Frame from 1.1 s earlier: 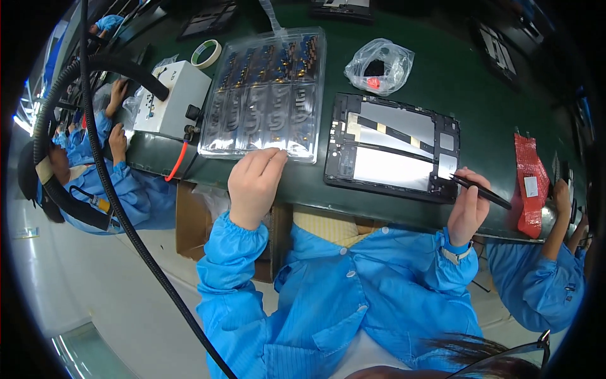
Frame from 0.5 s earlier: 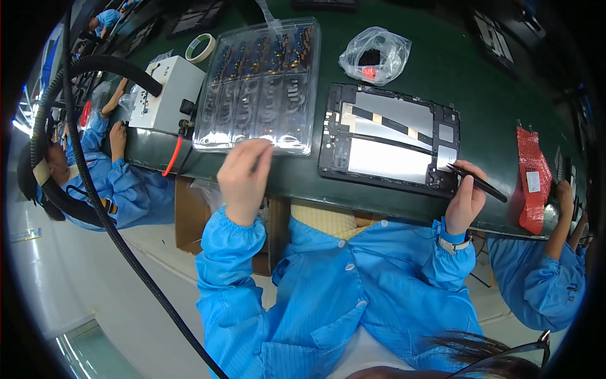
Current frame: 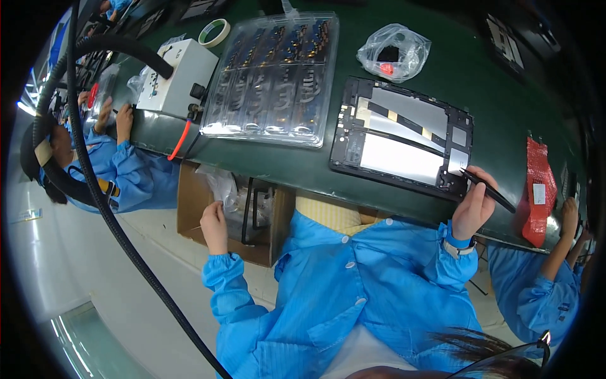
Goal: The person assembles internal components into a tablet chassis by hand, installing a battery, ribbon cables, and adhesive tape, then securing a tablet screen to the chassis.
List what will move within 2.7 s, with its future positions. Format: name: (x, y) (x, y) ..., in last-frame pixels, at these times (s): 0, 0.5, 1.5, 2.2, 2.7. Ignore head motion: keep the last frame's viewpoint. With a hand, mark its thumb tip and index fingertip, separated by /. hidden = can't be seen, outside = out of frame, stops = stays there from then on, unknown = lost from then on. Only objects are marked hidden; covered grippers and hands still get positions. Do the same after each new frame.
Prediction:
empty clear plastic tray: (272, 79) (272, 79) (392, 27) hidden hidden
black tweezers: (488, 189) (491, 191) (407, 275) hidden hidden
left hand: (217, 205)/(218, 202) (234, 157)/(240, 141) (369, 197)/(389, 193) unknown
right hand: (481, 183)/(477, 171) (484, 183)/(481, 170) (441, 232)/(432, 221) unknown

